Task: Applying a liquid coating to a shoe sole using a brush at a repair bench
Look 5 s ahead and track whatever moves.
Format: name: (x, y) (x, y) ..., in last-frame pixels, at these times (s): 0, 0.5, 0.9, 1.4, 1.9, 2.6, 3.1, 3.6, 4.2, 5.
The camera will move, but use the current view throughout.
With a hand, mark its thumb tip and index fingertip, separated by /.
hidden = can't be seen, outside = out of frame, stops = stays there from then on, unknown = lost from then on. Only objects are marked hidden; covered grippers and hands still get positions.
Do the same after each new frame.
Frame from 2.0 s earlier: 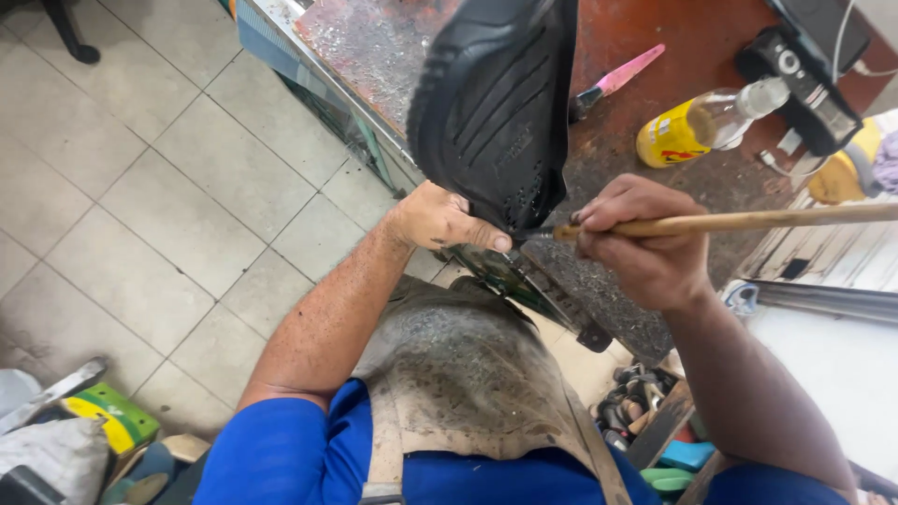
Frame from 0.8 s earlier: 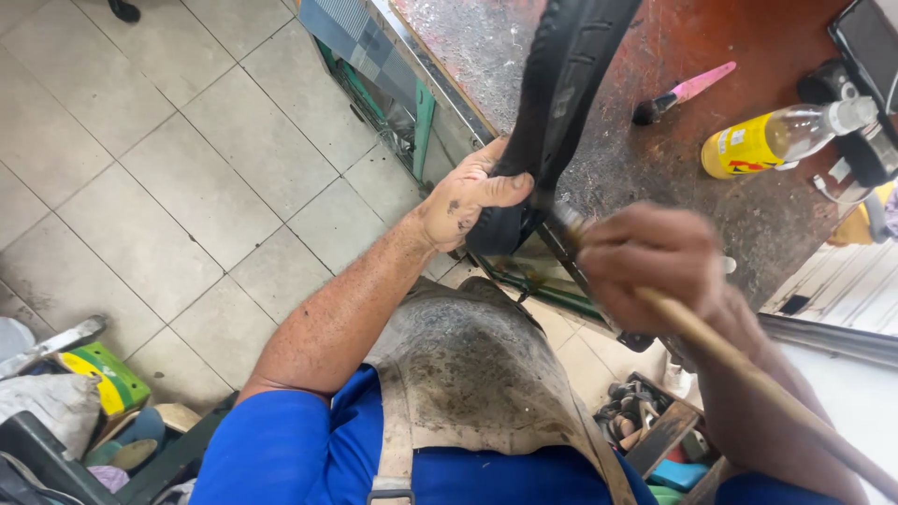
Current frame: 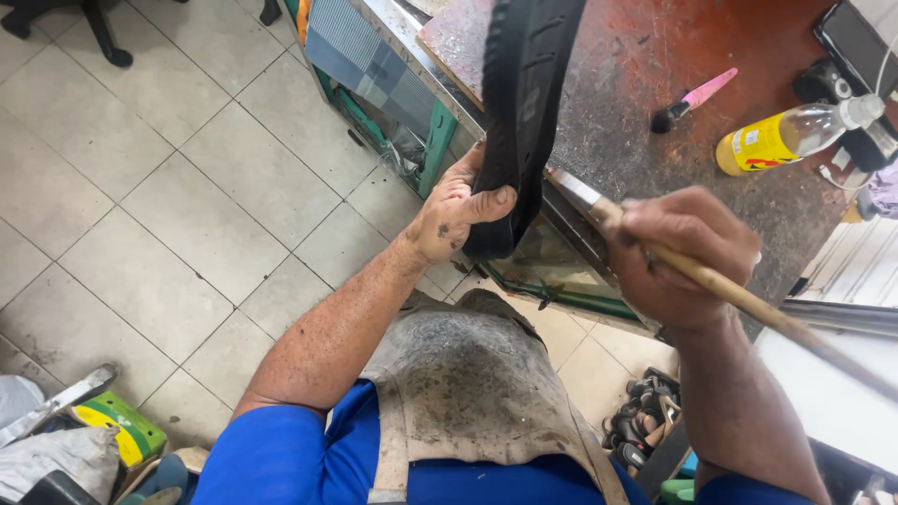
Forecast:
black rubber shoe sole: (522, 105) (519, 114) (575, 126) (601, 132) (613, 131) (605, 125) (591, 142) (592, 158) (516, 191) (561, 224)
long wooden-handled paintbrush: (716, 283) (722, 267) (752, 293) (801, 274) (833, 244) (849, 251) outside outside outside (890, 154)
left hand: (514, 193)/(528, 136) (506, 199)/(532, 148) (546, 225)/(575, 169) (558, 202)/(598, 179) (564, 194)/(618, 190) (591, 204)/(598, 161) (578, 235)/(618, 179) (586, 210)/(621, 173) (493, 231)/(525, 212) (529, 233)/(570, 218)
right hand: (605, 227)/(616, 233) (620, 221)/(633, 225) (621, 270)/(629, 272) (696, 269)/(702, 273) (713, 251)/(724, 275) (705, 249)/(712, 261) outside outside outside/(882, 66) unknown

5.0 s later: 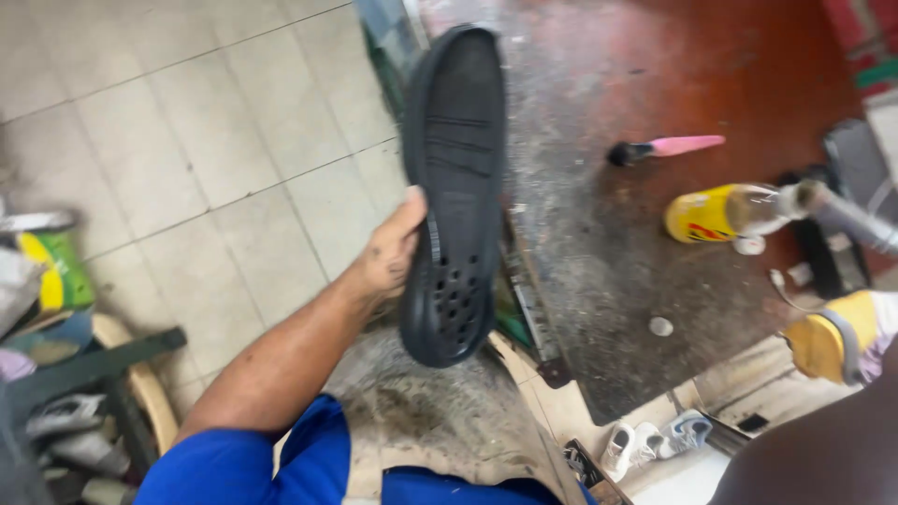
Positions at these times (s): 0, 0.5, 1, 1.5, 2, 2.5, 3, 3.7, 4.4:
black rubber shoe sole: (455, 199) (425, 185) (307, 180) (269, 164) (346, 205) (381, 213) (363, 198) (348, 191) (322, 191)
long wooden-handled paintbrush: (746, 214) (575, 235) (438, 232) (385, 304) (500, 273) (534, 300) (443, 414) (502, 311) (497, 327)
left hand: (416, 192)/(469, 200) (392, 196)/(409, 207) (263, 194)/(342, 170) (230, 164)/(306, 137) (310, 188)/(382, 192) (357, 205)/(401, 192) (320, 179)/(392, 202) (316, 195)/(373, 168) (294, 197)/(349, 146)

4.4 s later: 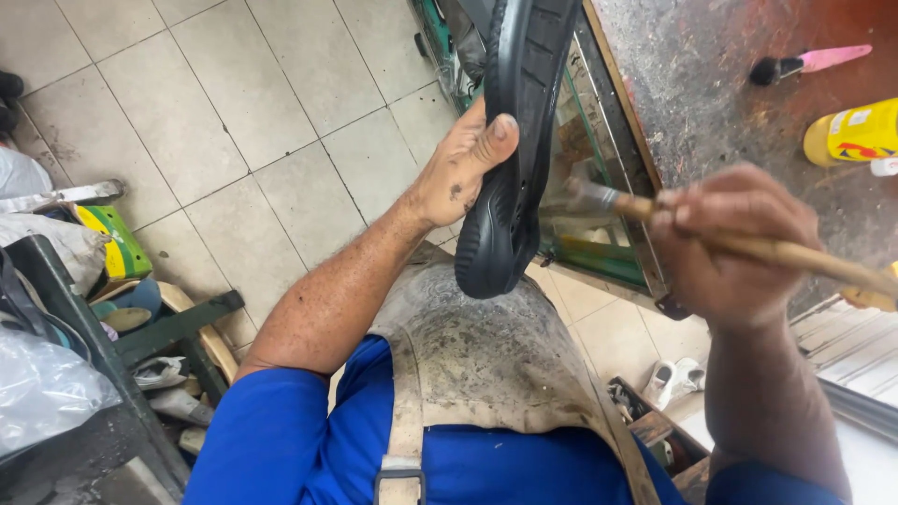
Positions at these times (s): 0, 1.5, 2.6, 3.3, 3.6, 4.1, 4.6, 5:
black rubber shoe sole: (519, 119) (546, 166) (600, 96) (677, 109) (667, 113) (596, 157) (555, 186) (523, 181)
long wooden-handled paintbrush: (751, 247) (802, 198) outside outside outside outside (857, 147) (806, 176)
left hand: (510, 124)/(538, 69) (526, 149)/(556, 156) (541, 104)/(632, 83) (606, 108)/(714, 59) (620, 97)/(691, 73) (556, 101)/(609, 111) (511, 112)/(577, 105) (480, 139)/(523, 115)
right hand: (646, 234)/(659, 250) (712, 157)/(725, 180) outside outside outside outside (726, 122)/(751, 117) (674, 142)/(688, 145)

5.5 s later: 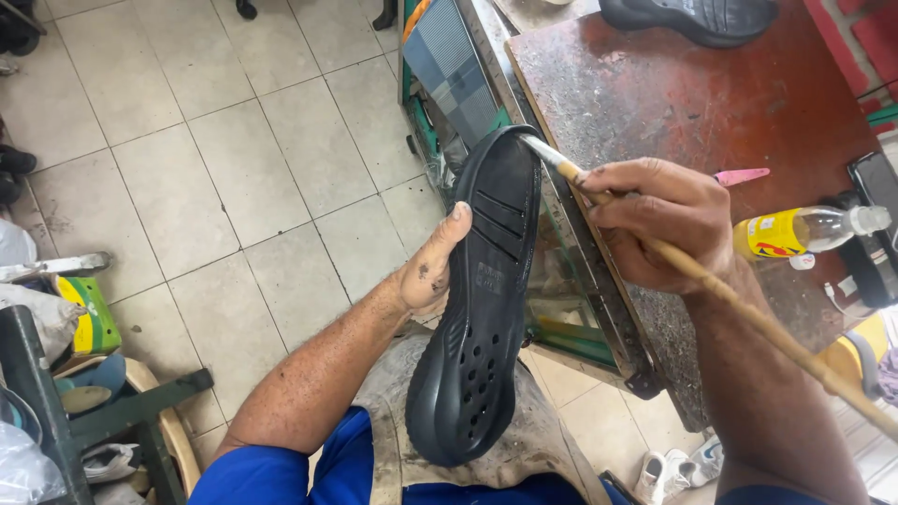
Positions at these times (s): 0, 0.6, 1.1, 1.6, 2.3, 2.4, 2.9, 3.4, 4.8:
black rubber shoe sole: (488, 281) (484, 257) (490, 294) (488, 293) (488, 292) (490, 293) (482, 270) (474, 270) (506, 286)
long wooden-handled paintbrush: (688, 267) (667, 319) (706, 232) (678, 284) (699, 271) (691, 277) (703, 268) (691, 282) outside
left hand: (460, 209)/(514, 206) (459, 247)/(471, 222) (465, 207)/(530, 227) (468, 201)/(523, 213) (462, 205)/(526, 213) (466, 207)/(528, 215) (472, 246)/(479, 227) (462, 216)/(461, 242) (485, 236)/(517, 239)
right hand: (615, 208)/(594, 224) (583, 303)/(586, 312) (608, 218)/(618, 221) (595, 221)/(593, 235) (613, 211)/(611, 224) (601, 226)/(594, 233) (597, 274)/(599, 282) (614, 215)/(609, 231) outside

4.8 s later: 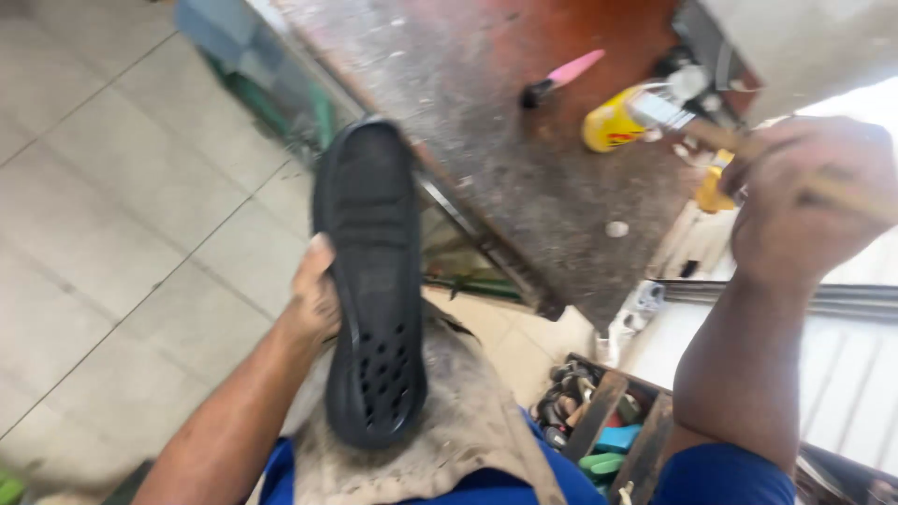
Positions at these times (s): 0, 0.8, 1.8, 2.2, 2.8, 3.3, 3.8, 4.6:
black rubber shoe sole: (375, 281) (435, 278) (490, 254) (469, 252) stops
long wooden-handled paintbrush: (800, 175) (822, 18) (711, 200) (631, 209) (642, 164) (647, 176) (651, 155) (647, 152)
left hand: (326, 240)/(367, 225) (360, 250)/(446, 216) (445, 218)/(514, 241) (433, 247)/(475, 233) (452, 240)/(470, 257) (455, 241)/(476, 255) (451, 246)/(479, 250) (448, 245)/(481, 241)
right hand: (765, 136)/(737, 188) (715, 69)/(724, 64) (732, 190)/(711, 183) (564, 201)/(579, 200) (564, 170)/(581, 174) stops

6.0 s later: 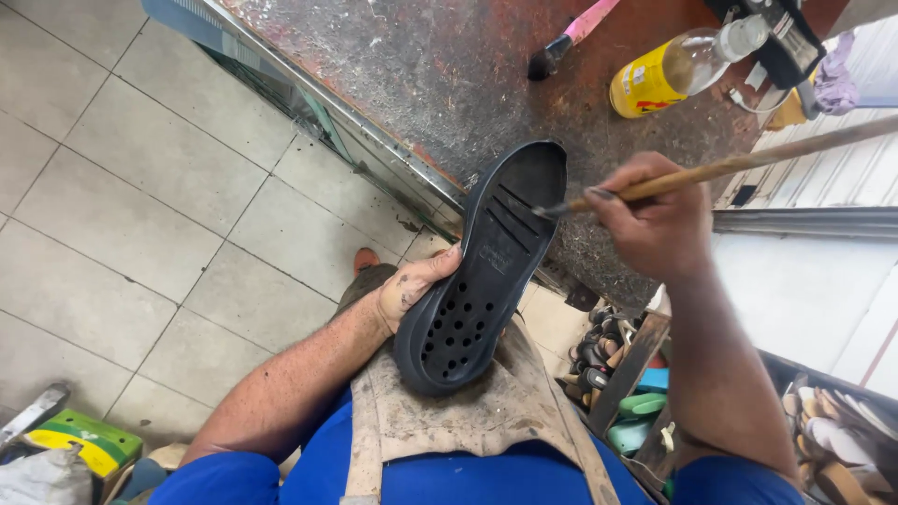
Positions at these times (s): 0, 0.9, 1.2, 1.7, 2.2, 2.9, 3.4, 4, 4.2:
black rubber shoe sole: (490, 262) (488, 266) (485, 273) (485, 265) (488, 254) stops
long wooden-handled paintbrush: (702, 173) outside outside outside (753, 187) (653, 214) (631, 246) (651, 258) (664, 232)
left hand: (470, 260)/(505, 251) (448, 266)/(493, 260) (443, 277)/(494, 254) (425, 264)/(489, 243) (434, 261)/(486, 238) (438, 261)/(484, 233) (442, 254)/(473, 226) stops
right hand: (582, 183)/(605, 185) outside outside outside (810, 175)/(759, 165) (595, 227)/(609, 214) (547, 265)/(575, 266) (588, 182)/(605, 197) (601, 159)/(619, 172)

